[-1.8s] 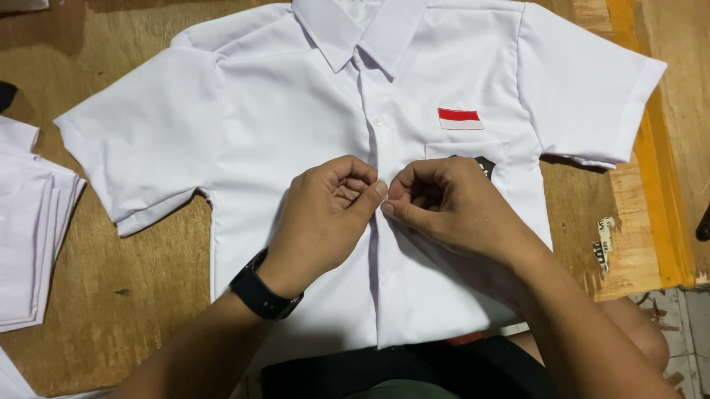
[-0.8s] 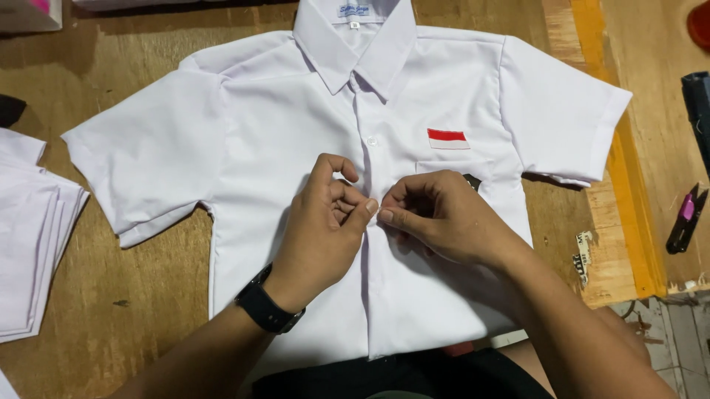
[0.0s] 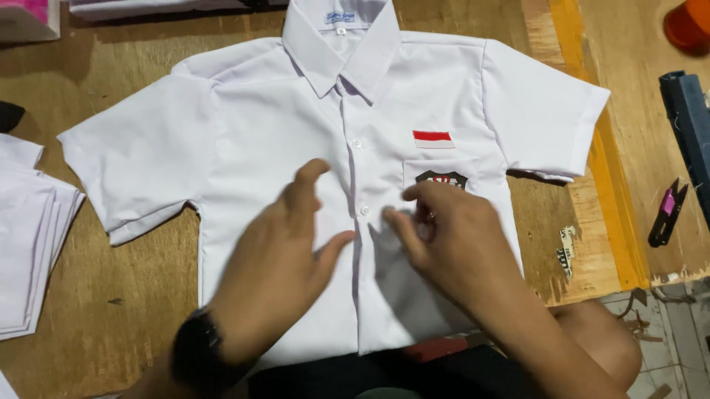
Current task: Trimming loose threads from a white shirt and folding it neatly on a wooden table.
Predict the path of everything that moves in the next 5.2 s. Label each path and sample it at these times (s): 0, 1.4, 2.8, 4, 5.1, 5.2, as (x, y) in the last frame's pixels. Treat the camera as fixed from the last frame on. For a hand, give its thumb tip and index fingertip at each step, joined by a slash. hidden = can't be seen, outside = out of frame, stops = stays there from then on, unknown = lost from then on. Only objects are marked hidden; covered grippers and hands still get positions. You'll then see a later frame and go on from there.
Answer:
white short-sleeved shirt with badge: (362, 214) (362, 214) (359, 225) (338, 141) (335, 130) (336, 130)
left hand: (354, 238)/(329, 171) (298, 191)/(268, 152) (267, 129)/(235, 84) (328, 226)/(335, 189) (333, 178)/(335, 169) (336, 175)/(340, 171)
right hand: (390, 217)/(403, 203) (521, 332)/(526, 332) (425, 105)/(431, 79) (380, 204)/(375, 191) (357, 181)/(367, 173) (355, 175)/(368, 169)

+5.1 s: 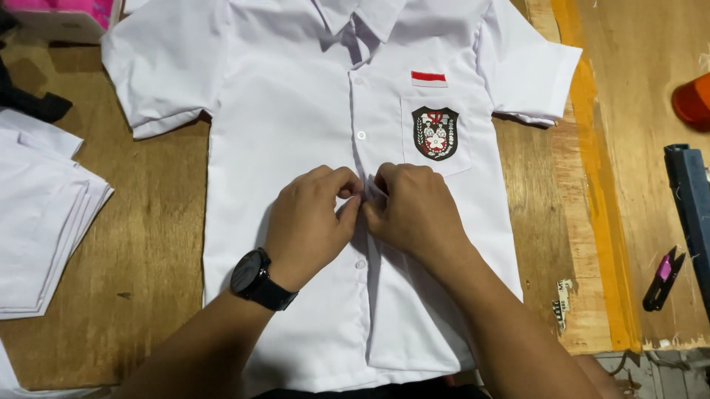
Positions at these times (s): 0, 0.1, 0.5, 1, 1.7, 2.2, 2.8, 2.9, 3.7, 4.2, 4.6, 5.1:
left hand: (352, 199)/(355, 191) (355, 197)/(359, 193) (355, 197)/(358, 195) (360, 194)/(365, 193) (361, 198)/(365, 197) (359, 196)/(365, 198) (358, 194)/(365, 193) (358, 193)/(365, 193) (365, 191)/(361, 200) (364, 191)/(360, 199) (367, 189)/(365, 196) (370, 198)/(367, 191)
right hand: (373, 204)/(383, 198) (372, 198)/(384, 194) (382, 203)/(382, 210) (374, 203)/(381, 212) (374, 203)/(377, 212) (377, 198)/(377, 205) (374, 199)/(373, 207) (376, 193)/(372, 205) (368, 203)/(371, 206) (363, 203)/(374, 211) (371, 196)/(370, 208) (373, 196)/(375, 212)

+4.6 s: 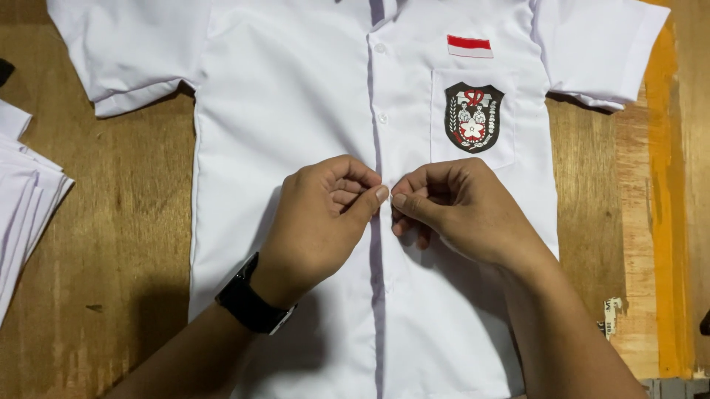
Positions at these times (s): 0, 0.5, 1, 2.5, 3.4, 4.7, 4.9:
left hand: (386, 188)/(383, 195) (389, 199)/(385, 189) (383, 197)/(387, 189) (381, 190)/(363, 173) (369, 191)/(335, 179) (387, 189)/(346, 169) (386, 194)/(350, 174)
right hand: (390, 196)/(388, 211) (392, 195)/(394, 216) (387, 195)/(395, 218) (384, 201)/(394, 216) (386, 210)/(391, 195) (392, 197)/(399, 213) (394, 197)/(396, 211)

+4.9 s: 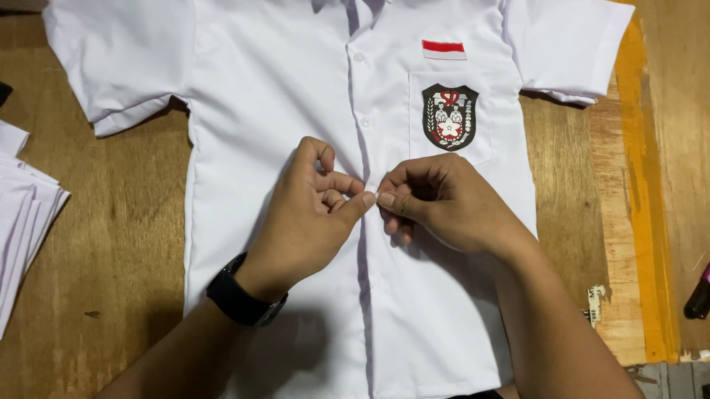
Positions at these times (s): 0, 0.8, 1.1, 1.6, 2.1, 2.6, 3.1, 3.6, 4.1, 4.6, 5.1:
white short-sleeved shirt with badge: (364, 143) (364, 147) (363, 155) (360, 149) (363, 168) (361, 166) (368, 155) (366, 155) (365, 156) stops
left hand: (369, 194)/(333, 177) (389, 257)/(376, 162) (371, 226)/(336, 173) (193, 158)/(180, 179) (346, 308)/(352, 294) (358, 258)/(359, 248) (369, 272)/(366, 273) (372, 271)/(362, 262) (366, 271)/(350, 254) (367, 275)/(349, 257) (382, 287)/(390, 271)
right hand: (377, 197)/(379, 211) (378, 205)/(389, 190) (420, 189)/(413, 177) (516, 126)/(529, 145) (362, 271)/(387, 265) (395, 277)/(394, 259) (386, 273)/(388, 275) (386, 272)/(386, 276) (384, 274)/(384, 278) (386, 274)/(383, 282) (407, 262)/(396, 271)

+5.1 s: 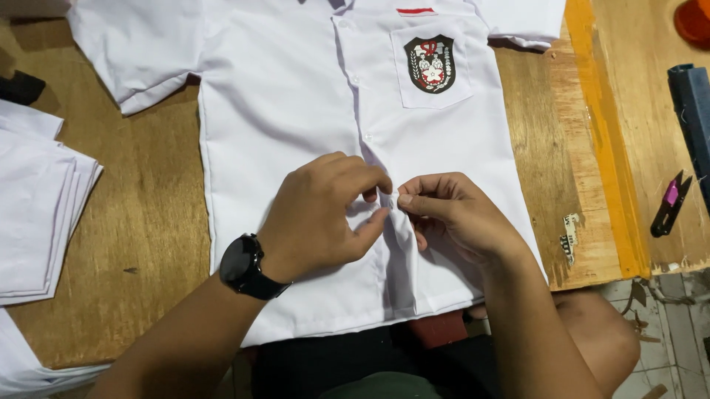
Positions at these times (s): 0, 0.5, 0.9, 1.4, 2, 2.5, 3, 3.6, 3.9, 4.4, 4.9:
white short-sleeved shirt with badge: (357, 104) (358, 105) (363, 104) (364, 104) (376, 110) (372, 103) (342, 108) (335, 115) (331, 115) (327, 114) (342, 105)
black and pink thread snips: (670, 204) (670, 204) (670, 204) (670, 204) (670, 204) (682, 190) (496, 198) (435, 199) (448, 196) (498, 195) (623, 194)
left hand: (381, 208)/(387, 194) (386, 184)/(380, 185) (391, 206)/(392, 192) (389, 187)/(384, 189) (399, 183)/(392, 191) (402, 189)/(399, 191) (397, 184)/(393, 193) (398, 185)/(394, 189) (395, 178)/(390, 187) (386, 179)/(399, 192) (353, 197)/(348, 200)
right hand: (402, 198)/(393, 209) (400, 199)/(402, 207) (400, 200)/(405, 208) (398, 199)/(405, 211) (400, 199)/(401, 193) (671, 193)/(682, 202) (493, 212)/(490, 197) (416, 205)/(424, 201) (427, 201)/(430, 195) (460, 199)/(459, 196) (584, 191)/(645, 161)

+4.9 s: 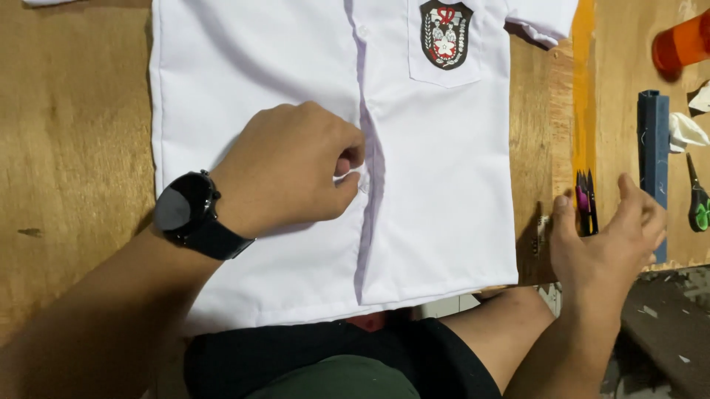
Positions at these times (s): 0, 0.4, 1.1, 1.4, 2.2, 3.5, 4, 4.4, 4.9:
white short-sleeved shirt with badge: (357, 64) (367, 62) (377, 62) (377, 62) (380, 62) stops
left hand: (351, 176)/(342, 178) (361, 188)/(359, 196) (369, 186)/(378, 199) (368, 189)/(370, 199) (378, 191)/(373, 188) (378, 193)/(374, 192) (406, 183)/(374, 196) (388, 177)/(367, 188) (387, 174)/(365, 185)
right hand: (566, 199)/(623, 179) (381, 188)/(386, 200) (389, 198)/(385, 207) (379, 201)/(390, 209) (385, 194)/(386, 201) (382, 200)/(381, 201) (375, 210)/(386, 211) (376, 218)/(381, 199) (371, 222)/(379, 196)

